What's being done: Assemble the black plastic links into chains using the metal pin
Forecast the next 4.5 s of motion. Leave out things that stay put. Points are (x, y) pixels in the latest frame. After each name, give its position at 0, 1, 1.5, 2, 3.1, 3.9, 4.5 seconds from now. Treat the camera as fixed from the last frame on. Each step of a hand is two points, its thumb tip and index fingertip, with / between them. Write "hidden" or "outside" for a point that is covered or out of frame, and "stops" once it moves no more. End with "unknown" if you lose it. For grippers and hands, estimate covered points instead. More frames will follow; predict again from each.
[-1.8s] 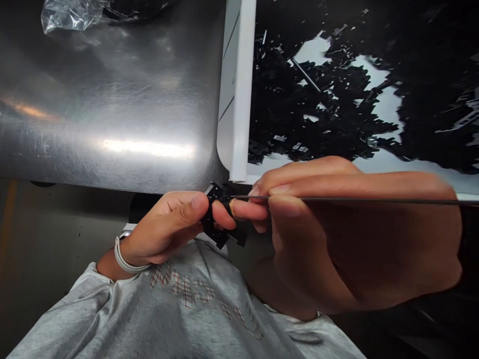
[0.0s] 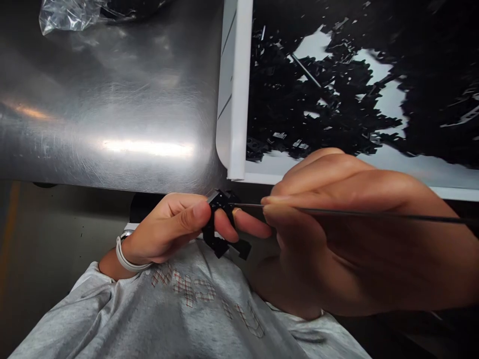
black plastic link pair: (223, 220) (223, 219) (222, 219) (220, 223) (232, 224) (235, 232) (242, 243)
long thin metal pin: (352, 213) (348, 209) (349, 214) hidden (269, 177) (282, 180) (290, 173)
left hand: (206, 198)/(231, 247) (200, 194)/(219, 251) (203, 194)/(207, 249) (184, 200)/(203, 255) (214, 199)/(231, 244) (229, 212)/(222, 249) (231, 213)/(244, 252)
right hand: (249, 208)/(260, 229) (252, 200)/(268, 212) (232, 202)/(262, 220) unknown

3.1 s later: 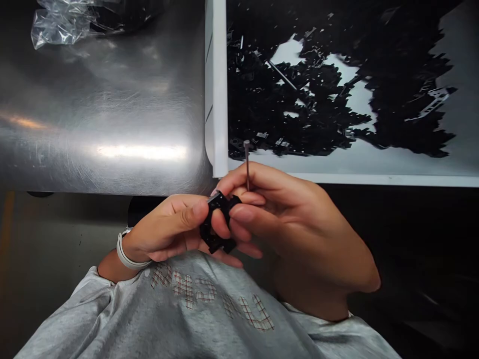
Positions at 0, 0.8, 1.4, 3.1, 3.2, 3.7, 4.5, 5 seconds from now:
black plastic link pair: (220, 219) (223, 226) (229, 236) hidden hidden hidden hidden hidden
long thin metal pin: (248, 175) (259, 176) (264, 170) (362, 158) (380, 172) (418, 195) (415, 192) (448, 183)
left hand: (202, 197)/(222, 239) (216, 208)/(214, 244) (218, 209)/(234, 245) outside outside (253, 132)/(236, 136) (250, 126)/(243, 137) (369, 137)/(324, 102)
right hand: (220, 203)/(228, 200) (228, 216)/(244, 222) (224, 203)/(244, 214) (311, 150)/(323, 184) (339, 156)/(333, 193) (365, 167)/(354, 211) (358, 164)/(358, 211) (432, 131)/(370, 187)

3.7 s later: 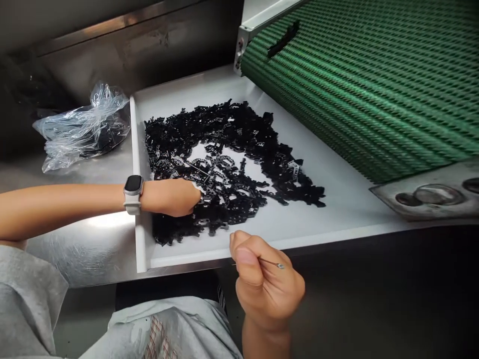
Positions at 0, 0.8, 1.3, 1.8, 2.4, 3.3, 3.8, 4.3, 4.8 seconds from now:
black plastic link pair: hidden hidden (187, 221) (165, 281) (145, 306) (143, 296) (137, 303) (142, 301) (149, 305)
long thin metal pin: (263, 261) (265, 258) (243, 260) (212, 263) (176, 262) (166, 261) (168, 260) (180, 266) (194, 282)
left hand: (191, 206)/(185, 208) (186, 205)/(186, 211) (192, 240)/(169, 221) (174, 332)/(147, 296) (154, 348)/(139, 315) (144, 315)/(140, 291) (121, 286)/(132, 315) (125, 300)/(138, 293) (141, 310)/(133, 284)
right hand: (232, 242)/(243, 278) (230, 239)/(249, 277) (211, 236)/(230, 260) (159, 303)/(214, 297) (128, 305)/(193, 289) (124, 303)/(187, 293) (133, 297)/(184, 295) (142, 300)/(188, 309) (149, 311)/(193, 329)

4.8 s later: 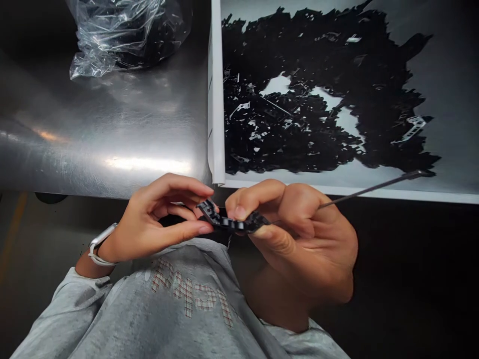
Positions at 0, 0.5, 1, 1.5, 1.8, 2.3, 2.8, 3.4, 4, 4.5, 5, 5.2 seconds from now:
black plastic link pair: (232, 220) (233, 224) (237, 231) (236, 218) (228, 211) (221, 212) (220, 212) (211, 201) (217, 201) stops
long thin metal pin: (344, 199) (362, 209) (365, 221) (334, 178) (318, 176) (308, 187) (305, 183) (283, 214) (278, 209) (266, 199) (263, 199) (273, 201)
left hand: (207, 226)/(216, 197) (216, 244)/(233, 184) (219, 241)/(252, 210) (204, 191)/(193, 210) (208, 193)/(209, 218) (215, 199)/(205, 218) (218, 190)/(212, 221) (206, 184)/(211, 204) (217, 186)/(227, 210) (206, 187)/(229, 209) (203, 192)/(222, 216) (203, 191)/(224, 220)
right hand: (251, 222)/(293, 249) (243, 223)/(300, 255) (238, 219)/(299, 262) (259, 215)/(303, 234) (248, 191)/(291, 223) (226, 188)/(279, 234) (240, 181)/(282, 231) (219, 216)/(262, 258) (228, 207)/(255, 253) (212, 208)/(254, 240) (211, 212)/(253, 246) (220, 211)/(257, 246)

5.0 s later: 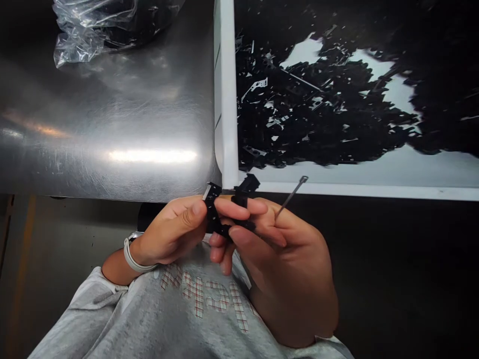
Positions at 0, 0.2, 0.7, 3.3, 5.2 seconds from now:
black plastic link pair: (228, 206) (228, 209) (233, 237) (221, 215) (224, 211)
long thin metal pin: (284, 204) (299, 210) (341, 254) (350, 208) (357, 196)
left hand: (208, 200)/(231, 225) (207, 200)/(235, 234) (198, 224)/(230, 272) (194, 212)/(213, 238) (199, 212)/(235, 234)
right hand: (219, 221)/(270, 258) (230, 221)/(275, 261) (214, 234)/(231, 274) (253, 195)/(235, 222) unknown

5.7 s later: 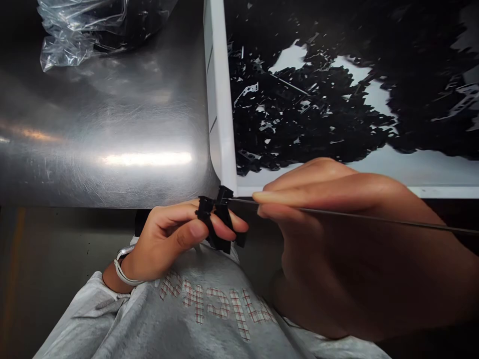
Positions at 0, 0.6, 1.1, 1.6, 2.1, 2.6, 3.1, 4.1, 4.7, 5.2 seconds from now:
black plastic link pair: (220, 217) (222, 219) (223, 220) (221, 218) (221, 217) (225, 218) (181, 194) (218, 232) (232, 243) (225, 242)
long thin metal pin: (356, 216) (362, 211) hidden (356, 215) (357, 212) (356, 208) (258, 167) hidden hidden hidden
left hand: (193, 217)/(230, 237) (198, 220)/(234, 239) (197, 221)/(233, 241) (193, 218)/(230, 240) (197, 217)/(231, 242) (201, 216)/(233, 241) (166, 194)/(186, 208) (179, 220)/(215, 264) (196, 229)/(208, 277) (188, 220)/(220, 256)
right hand: (253, 191)/(245, 218) (255, 186)/(271, 216) (199, 222)/(216, 212) (248, 198)/(248, 236) (234, 187)/(277, 222) (247, 182)/(271, 229) (299, 149)/(305, 166) (249, 198)/(233, 201) (235, 207)/(250, 243) unknown

